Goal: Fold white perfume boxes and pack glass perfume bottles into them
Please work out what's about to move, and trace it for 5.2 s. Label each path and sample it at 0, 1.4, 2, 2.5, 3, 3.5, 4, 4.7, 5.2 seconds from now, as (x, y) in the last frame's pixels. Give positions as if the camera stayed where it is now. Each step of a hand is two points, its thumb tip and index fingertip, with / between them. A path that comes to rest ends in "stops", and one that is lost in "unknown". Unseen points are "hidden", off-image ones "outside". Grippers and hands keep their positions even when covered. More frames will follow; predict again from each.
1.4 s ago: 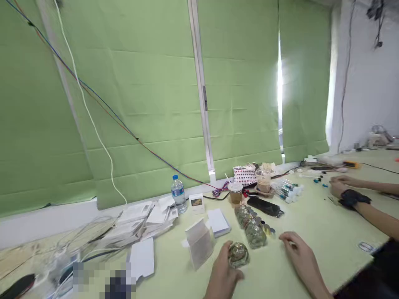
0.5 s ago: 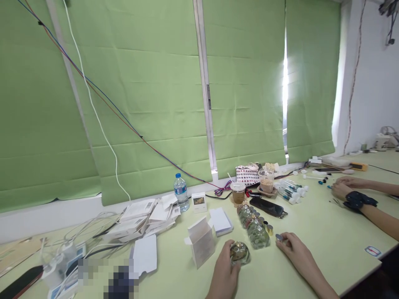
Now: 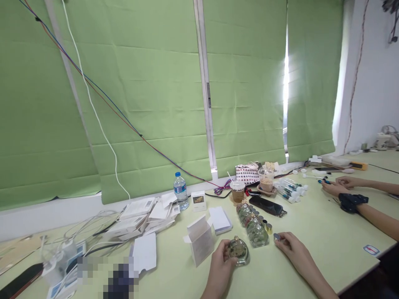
round glass perfume bottle: (239, 252) (232, 249) (233, 249) (235, 253) (242, 263) (247, 274) (247, 275) (244, 270) (245, 266)
gold perfume cap: (269, 228) (274, 257) (277, 248) (279, 253) stops
small gold spray nozzle: hidden hidden (267, 260) (258, 248) (249, 245) (243, 248) stops
left hand: (235, 264)/(236, 247) (235, 259)/(232, 240) (236, 260)/(231, 238) (234, 259)/(231, 240) (242, 263)/(241, 250) (247, 264)/(240, 256) (247, 265)/(236, 255) (246, 266)/(241, 247) (247, 268)/(240, 244)
right hand: (277, 240)/(277, 240) (276, 258)/(272, 255) (276, 249)/(269, 244) (268, 258)/(255, 252) (249, 241)/(247, 243) (245, 241)/(242, 244) (243, 244)/(243, 248) (241, 245)/(240, 247) (244, 252)/(241, 249)

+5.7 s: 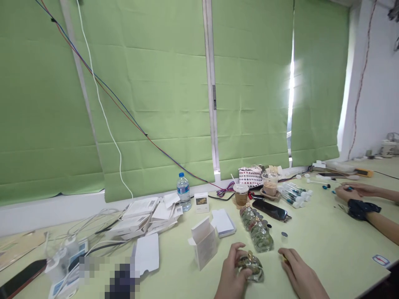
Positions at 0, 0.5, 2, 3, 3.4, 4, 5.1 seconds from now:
round glass perfume bottle: (251, 267) (250, 266) (213, 228) (206, 237) (204, 240) (208, 243) hidden
white perfume box with picture: (204, 244) (204, 244) (212, 250) (204, 242) (207, 246) (208, 246) (199, 253)
gold perfume cap: (284, 259) (251, 248) (223, 215) (209, 232) (204, 238) (208, 241) hidden
left hand: (254, 272)/(246, 248) (256, 278)/(249, 255) (206, 260)/(203, 236) (203, 249)/(189, 234) (203, 250)/(193, 237) (203, 264)/(204, 251) (192, 240)/(202, 245)
right hand: (281, 257)/(278, 252) (252, 248)/(245, 241) (227, 223)/(222, 209) (212, 246)/(206, 233) (216, 234)/(214, 220) (213, 257)/(209, 246) (212, 248)/(206, 248)

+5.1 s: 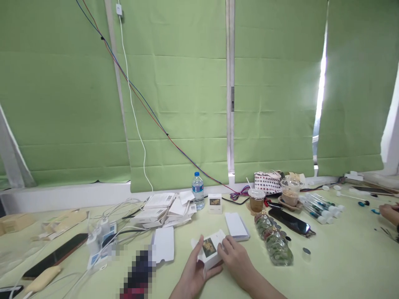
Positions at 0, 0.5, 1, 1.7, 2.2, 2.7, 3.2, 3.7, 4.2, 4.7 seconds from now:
white perfume box with picture: (212, 250) (211, 249) (211, 248) (212, 249) (221, 243) (220, 235) (188, 221) (212, 257) (191, 252) (212, 247)
left hand: (206, 237)/(214, 243) (206, 248)/(203, 244) (206, 248)/(204, 245) (209, 244)/(204, 236) (233, 256)/(216, 228) (226, 233)/(210, 219) (190, 217)/(175, 210) (221, 270)/(201, 246) (184, 242)/(191, 236) (200, 239)/(215, 234)
right hand: (224, 248)/(218, 247) (232, 234)/(228, 231) (228, 235)/(221, 232) (227, 245)/(222, 235) (226, 266)/(217, 235) (231, 264)/(224, 243) (233, 244)/(231, 233) (237, 219)/(239, 215) (237, 235)/(230, 236) (236, 269)/(228, 261)

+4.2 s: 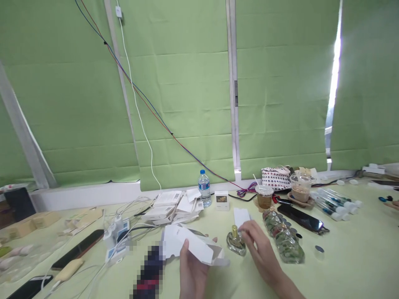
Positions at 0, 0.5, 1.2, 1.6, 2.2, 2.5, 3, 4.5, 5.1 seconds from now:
white perfume box with picture: (198, 248) (218, 244) (221, 247) (222, 249) (220, 255) (217, 263) (220, 266) stops
white cardboard box insert: (243, 217) (243, 217) (243, 217) (243, 217) (243, 217) (243, 217) (244, 220) (215, 243) (217, 237)
left hand: (190, 238)/(197, 232) (206, 235)/(221, 231) (209, 241)/(226, 237) (208, 246)/(228, 235) (203, 248)/(225, 242) (213, 256)/(210, 237) (232, 273)/(205, 245) (226, 275)/(216, 256) (227, 270)/(202, 246)
right hand: (243, 232)/(237, 233) (243, 267)/(234, 258) (243, 272)/(234, 273) (244, 271)/(240, 275) (241, 285)/(241, 261) (248, 262)/(239, 251) (244, 217)/(246, 213) (228, 233)/(228, 245) (227, 237)/(227, 241)

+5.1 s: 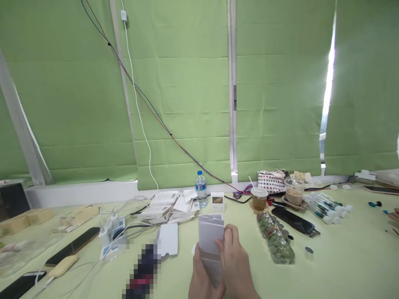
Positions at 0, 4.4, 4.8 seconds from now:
round glass perfume bottle: hidden (229, 239) (242, 254)
white perfume box with picture: (213, 267) hidden (207, 250)
gold perfume cap: hidden (228, 231) (241, 243)
right hand: (221, 236)/(221, 240) (234, 244)/(230, 229) (251, 259)/(246, 256)

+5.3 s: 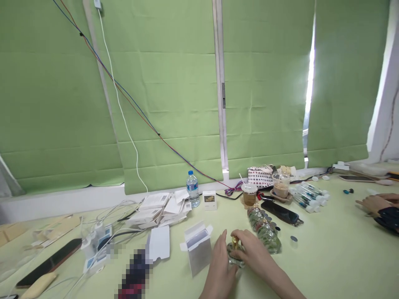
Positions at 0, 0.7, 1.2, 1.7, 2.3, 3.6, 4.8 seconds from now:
round glass perfume bottle: (236, 253) (212, 223) (220, 232) (218, 234) (219, 236) hidden hidden
white perfume box with picture: (199, 252) (209, 251) (221, 241) (219, 242) (220, 242) (223, 242) (224, 242)
gold perfume cap: (235, 242) (223, 215) (226, 227) (223, 231) (224, 235) hidden hidden
white cardboard box insert: (198, 240) (208, 241) hidden hidden hidden (222, 233) (223, 233)
left hand: (234, 267)/(227, 235) (201, 255)/(203, 239) (217, 247)/(217, 233) (217, 246)/(219, 232) (218, 244)/(222, 241) (215, 245)/(219, 235) (215, 244)/(206, 232)
right hand: (239, 250)/(231, 240) (225, 225)/(220, 214) (232, 238)/(220, 224) (227, 236)/(216, 227) (226, 235)/(222, 238) (237, 218)/(232, 219) (229, 224)/(224, 223)

